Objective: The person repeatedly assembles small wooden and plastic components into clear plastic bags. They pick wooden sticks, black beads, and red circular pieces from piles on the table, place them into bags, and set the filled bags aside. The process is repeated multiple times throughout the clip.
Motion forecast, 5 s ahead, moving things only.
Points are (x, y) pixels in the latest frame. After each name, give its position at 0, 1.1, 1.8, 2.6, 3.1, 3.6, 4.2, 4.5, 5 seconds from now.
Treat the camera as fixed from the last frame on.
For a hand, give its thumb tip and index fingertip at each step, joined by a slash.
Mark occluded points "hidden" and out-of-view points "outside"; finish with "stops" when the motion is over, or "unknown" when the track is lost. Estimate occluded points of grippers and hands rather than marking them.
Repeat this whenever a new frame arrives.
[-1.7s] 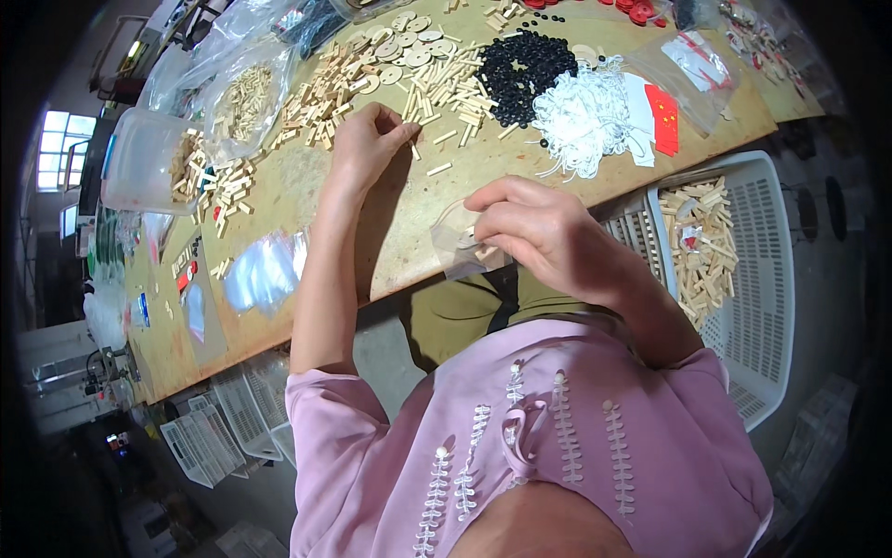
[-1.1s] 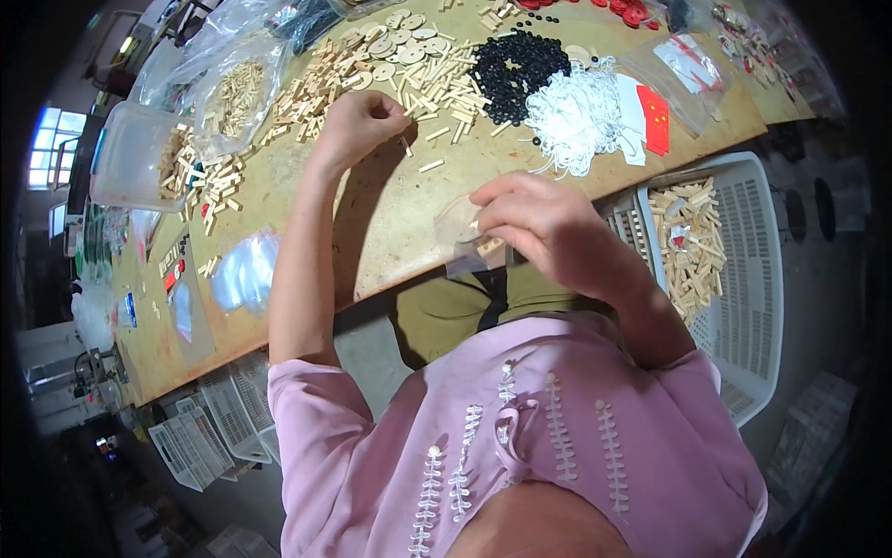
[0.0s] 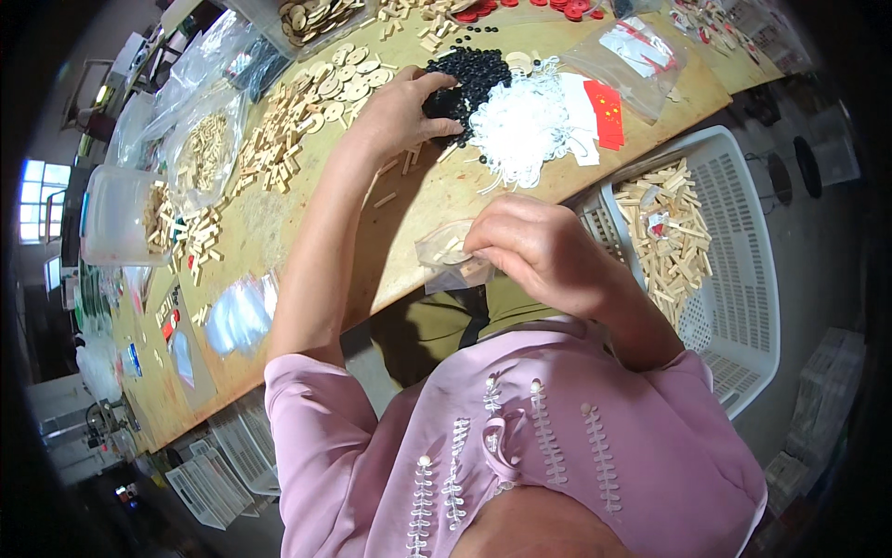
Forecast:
small clear zip bag: (453, 257) (460, 254) (456, 248) (434, 209) (420, 199) (426, 199) (428, 195) (414, 197) (421, 208)
handful of black beads: hidden (423, 101) (411, 122) (376, 112) (394, 135) (431, 191) (423, 208) (412, 204) (416, 217)
left hand: (451, 124)/(450, 85) (404, 88)/(429, 87) (385, 114)/(430, 81) (329, 85)/(396, 65) (322, 71)/(430, 77) (325, 67)/(429, 66) (339, 219)/(333, 210) (335, 219)/(332, 209) (335, 142)/(335, 135)
right hand: (483, 252)/(475, 245) (492, 242)/(482, 238) (487, 236)/(479, 230) (470, 198)/(464, 194) (438, 182)/(433, 176) (447, 174)/(445, 172) (454, 156)/(446, 153) (437, 170)/(432, 170) (457, 203)/(452, 196)

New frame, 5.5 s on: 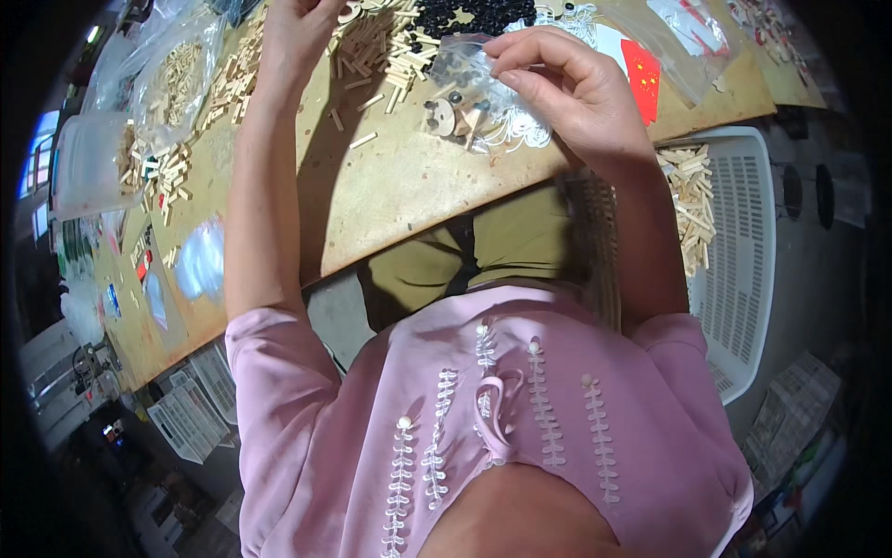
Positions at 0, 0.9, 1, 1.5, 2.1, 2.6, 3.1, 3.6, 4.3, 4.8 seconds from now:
small clear zip bag: (467, 98) (398, 164) (396, 164) (394, 176) (384, 183) (411, 298) (407, 295) (381, 273) (343, 195) (343, 189)
handful of black beads: (466, 109) (408, 204) (400, 208) (405, 217) (395, 230) (386, 257) (379, 282) (368, 265) (353, 240) (353, 235)
left hand: outside (395, 199)/(414, 175) (376, 196)/(411, 177) (403, 228)/(413, 189) (409, 232)/(418, 208) (409, 260)/(398, 222) (393, 259)/(377, 223) (358, 247)/(343, 208) (335, 228)/(360, 213) (328, 230)/(352, 203)
right hand: (507, 77)/(497, 72) (419, 105)/(406, 100) (411, 104)/(403, 102) (405, 102)/(395, 99) (389, 146)/(382, 139) (483, 347)/(444, 338) (482, 342)/(448, 333) (447, 299)/(414, 300) (358, 144)/(340, 139) (345, 121)/(337, 117)

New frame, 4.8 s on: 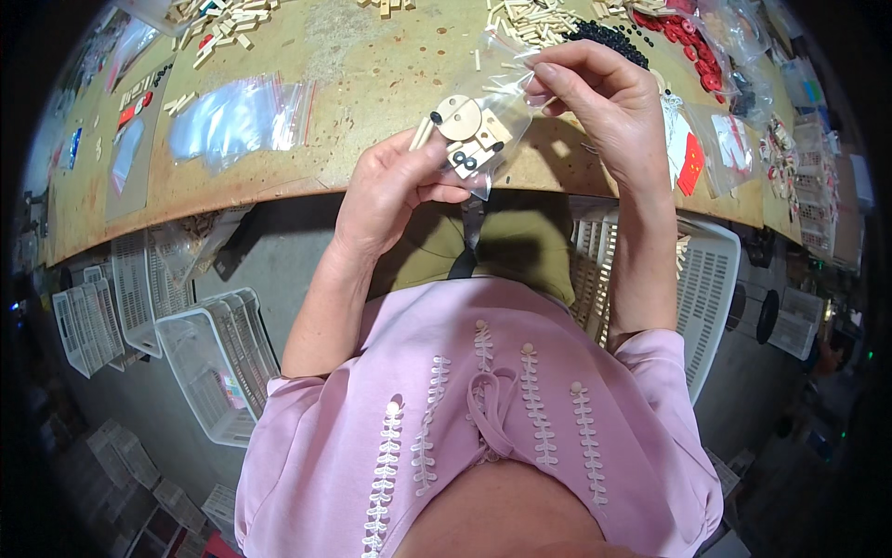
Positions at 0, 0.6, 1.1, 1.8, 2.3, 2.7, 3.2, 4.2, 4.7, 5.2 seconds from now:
small clear zip bag: (484, 116) (475, 124) (495, 121) (491, 120) (493, 120) (493, 120) (491, 120) (509, 125) (533, 114) (601, 176)
handful of black beads: (464, 160) (475, 161) (484, 162) (486, 162) (492, 163) (487, 165) (488, 166) (503, 172) (526, 135) hidden
left hand: (438, 143)/(463, 135) (454, 162)/(464, 142) (482, 176)/(475, 139) (464, 174)/(460, 148) (451, 160)/(466, 146) (437, 151)/(462, 152) (457, 166)/(465, 149) (466, 160)/(467, 121) (434, 119)/(441, 107) (529, 23)/(537, 18)
right hand: (542, 67)/(528, 59) (535, 83)/(520, 71) (556, 74)/(545, 67) (552, 71)/(540, 64) (555, 69)/(541, 61) (554, 70)/(540, 62) (552, 69)/(540, 62) (572, 98)/(564, 91) (570, 98)/(565, 94) (615, 155)/(615, 149)

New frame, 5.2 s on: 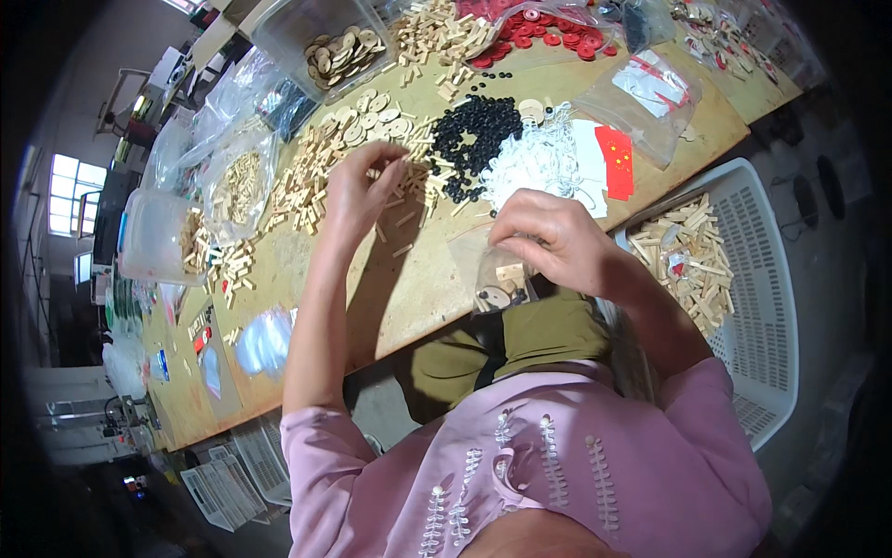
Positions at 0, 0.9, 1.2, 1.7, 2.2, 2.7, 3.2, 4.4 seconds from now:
small clear zip bag: (502, 273) (489, 231) (472, 236) (488, 254) (494, 251) (492, 255) (475, 238) (477, 230)
bunch of wooden blocks: hidden (475, 164) (474, 223) hidden hidden hidden hidden hidden
small wooden block: hidden hidden hidden hidden hidden (433, 87) (450, 132) hidden
left hand: (399, 165)/(403, 154) (461, 180)/(474, 139) (451, 190)/(465, 152) (418, 72)/(390, 78) (441, 87)/(432, 80) (428, 97)/(421, 89) (435, 138)/(440, 135) (452, 100)/(448, 99)
right hand: (506, 243)/(501, 240) (517, 221)/(510, 214) (506, 238)/(493, 233) (522, 274)/(513, 263) (529, 264)/(520, 252) (519, 254)/(510, 246) (496, 220)/(492, 218) (506, 221)/(500, 215)

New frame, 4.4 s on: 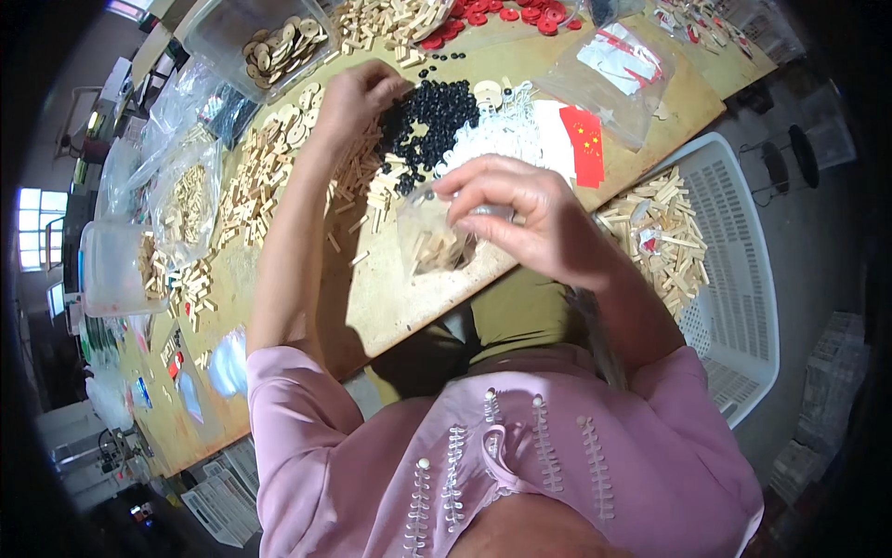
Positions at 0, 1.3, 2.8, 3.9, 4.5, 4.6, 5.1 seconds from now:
small clear zip bag: (436, 234) (396, 249) (384, 241) (380, 224) (396, 231) (390, 228) (399, 252)
red round pieces: hidden (476, 24) (406, 169) (378, 214) (400, 227) (392, 223) (401, 230)
left hand: (403, 85)/(399, 84) (381, 254)/(380, 253) (380, 228)/(371, 219) (372, 239)/(362, 240) (396, 253)/(382, 247) (391, 247)/(377, 244) (386, 247)/(380, 243)
right hand: (468, 221)/(460, 216) (467, 33)/(472, 12) (431, 171)/(397, 169) (502, 20)/(496, 8) outside outside (486, 10)/outside

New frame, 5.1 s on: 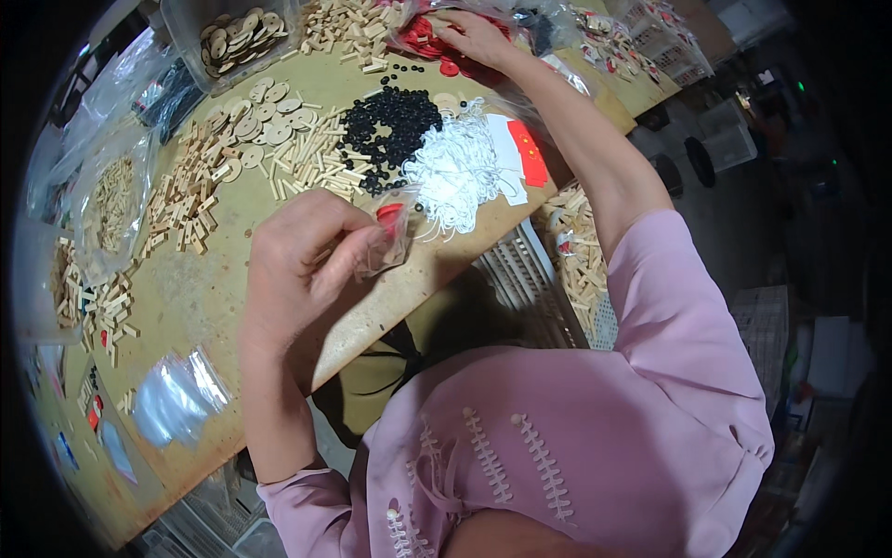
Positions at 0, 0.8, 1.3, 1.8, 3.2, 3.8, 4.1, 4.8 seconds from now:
small clear zip bag: (386, 239) (386, 241) (385, 243) (383, 245) (377, 246) (391, 252) (397, 256) (390, 277)
red round pieces: (389, 216) (387, 218) (389, 219) (387, 218) (381, 223) (399, 240) (404, 256) (399, 278)
red flag sticker with yellow stars: (528, 152) (528, 152) (518, 145) (514, 136) (514, 144) (431, 159) (399, 214) (390, 267)
left hand: (372, 234)/(365, 230) (368, 233)/(358, 230) (375, 237)/(366, 233) (378, 233)/(362, 231) (360, 228)/(354, 226) (374, 240)/(381, 229) (383, 249)/(385, 236) (378, 239)/(380, 225)
right hand: (433, 33)/(433, 13) (510, 170)/(510, 141) (504, 171)/(508, 153) (503, 164)/(507, 159) (516, 123)/(509, 122) (481, 96)/(466, 88) (433, 144)/(418, 143) (398, 199)/(395, 201)

